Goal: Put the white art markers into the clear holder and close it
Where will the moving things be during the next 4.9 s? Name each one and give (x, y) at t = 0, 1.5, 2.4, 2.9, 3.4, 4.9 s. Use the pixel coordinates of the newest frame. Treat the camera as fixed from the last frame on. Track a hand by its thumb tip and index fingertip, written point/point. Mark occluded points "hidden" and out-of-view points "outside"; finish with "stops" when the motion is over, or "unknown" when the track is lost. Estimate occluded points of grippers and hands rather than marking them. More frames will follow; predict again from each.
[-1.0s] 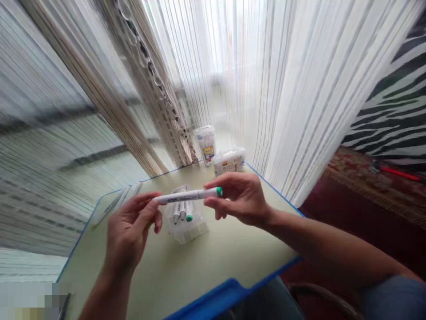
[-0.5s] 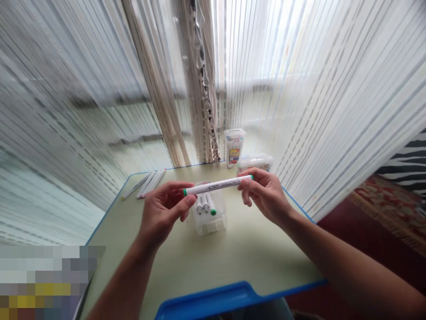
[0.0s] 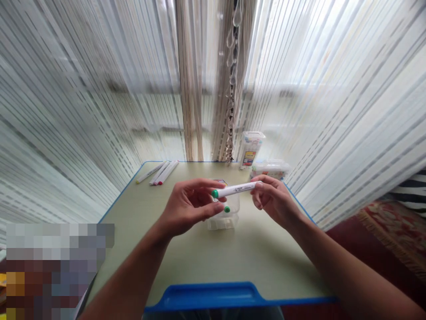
white marker with green ends: (237, 188) (233, 181) (235, 182) (234, 183) (227, 189) (237, 187)
left hand: (226, 211)/(227, 189) (208, 180)/(209, 180) (208, 183)/(210, 177) (214, 185)/(214, 181) (218, 190)/(218, 185) (185, 168)/(194, 171)
right hand: (255, 183)/(252, 184) (263, 182)/(257, 180) (252, 190)/(251, 182) (258, 183)/(254, 190) (252, 186)/(246, 199) (259, 196)/(260, 192)

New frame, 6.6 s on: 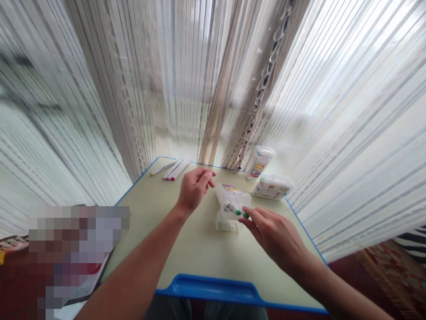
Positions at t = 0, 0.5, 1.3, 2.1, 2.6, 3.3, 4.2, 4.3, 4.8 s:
white marker with red ends: (180, 170) (180, 170) (185, 171) (245, 169) (252, 187) (252, 186) (250, 194) stops
left hand: (213, 172)/(216, 177) (210, 177)/(213, 182) (184, 178)/(181, 175) (228, 179)/(225, 172) (235, 192)/(236, 183) (233, 188)/(234, 184) (236, 193)/(236, 193) stops
right hand: (241, 219)/(242, 214) (237, 219)/(242, 206) (265, 195)/(258, 199) (272, 191)/(268, 177) (280, 189)/(272, 188) (271, 193)/(269, 183) (269, 198)/(269, 199) (269, 197)/(266, 196) (269, 196)/(263, 194)

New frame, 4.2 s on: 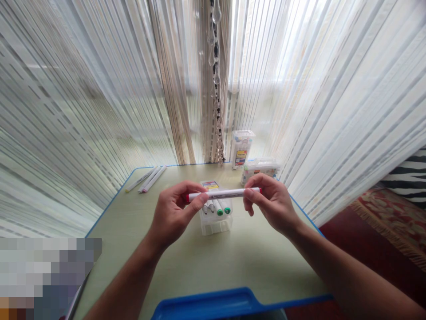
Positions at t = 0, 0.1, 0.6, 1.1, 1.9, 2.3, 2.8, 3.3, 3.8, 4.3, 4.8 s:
left hand: (207, 196)/(208, 196) (207, 196)/(208, 196) (209, 197)/(210, 192) (210, 198)/(210, 194) (194, 191)/(205, 185) (209, 199)/(208, 193) (204, 192)/(208, 187) (205, 191)/(209, 188) (210, 197)/(209, 196) (194, 190)/(205, 188) (206, 197)/(208, 193)
right hand: (245, 192)/(248, 193) (245, 190)/(244, 190) (246, 190)/(240, 188) (244, 191)/(241, 186) (255, 181)/(242, 180) (243, 194)/(241, 188) (252, 184)/(240, 182) (251, 185)/(243, 183) (246, 189)/(242, 187) (255, 182)/(242, 181) (245, 191)/(239, 187)

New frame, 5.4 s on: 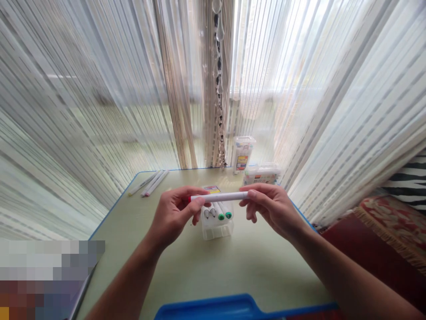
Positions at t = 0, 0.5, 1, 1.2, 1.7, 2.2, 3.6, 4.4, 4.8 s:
left hand: (207, 198)/(210, 196) (209, 199)/(209, 197) (196, 193)/(208, 189) (194, 194)/(208, 189) (198, 196)/(206, 190) (214, 205)/(212, 199) (210, 199)/(211, 193) (213, 203)/(213, 198) (204, 198)/(209, 193)
right hand: (247, 192)/(240, 192) (246, 194)/(239, 190) (255, 186)/(242, 184) (257, 186)/(242, 183) (253, 190)/(245, 186) (244, 202)/(242, 196) (252, 191)/(245, 188) (245, 200)/(242, 194) (251, 192)/(243, 190)

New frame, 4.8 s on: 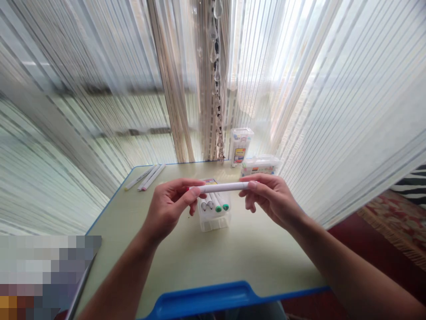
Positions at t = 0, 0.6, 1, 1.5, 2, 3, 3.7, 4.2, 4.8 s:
left hand: (201, 190)/(206, 186) (194, 189)/(205, 184) (198, 188)/(205, 185) (211, 198)/(209, 191) (205, 192)/(208, 186) (209, 195)/(209, 191) (203, 189)/(205, 187) (193, 183)/(203, 184) (212, 198)/(210, 191)
right hand: (248, 183)/(240, 182) (255, 182)/(241, 178) (252, 182)/(243, 181) (241, 193)/(238, 187) (246, 188)/(239, 182) (242, 192)/(240, 187) (248, 183)/(240, 181) (255, 181)/(242, 179) (243, 190)/(241, 188)

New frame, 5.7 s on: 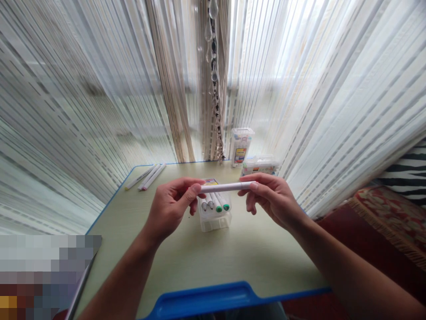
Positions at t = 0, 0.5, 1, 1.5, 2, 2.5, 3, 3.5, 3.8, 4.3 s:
left hand: (204, 186)/(206, 185) (207, 192)/(208, 187) (204, 194)/(206, 186) (212, 205)/(212, 189) (212, 204)/(213, 190) (201, 188)/(204, 187) (201, 188)/(202, 184) (210, 207)/(207, 191) (211, 208)/(210, 193) (204, 191)/(204, 189)
right hand: (250, 184)/(241, 182) (245, 190)/(239, 183) (247, 185)/(243, 183) (246, 183)/(242, 182) (242, 184)/(240, 184) (247, 206)/(248, 191) (253, 205)/(246, 189) (245, 187)/(242, 183) (241, 189)/(239, 186) (246, 188)/(245, 184)

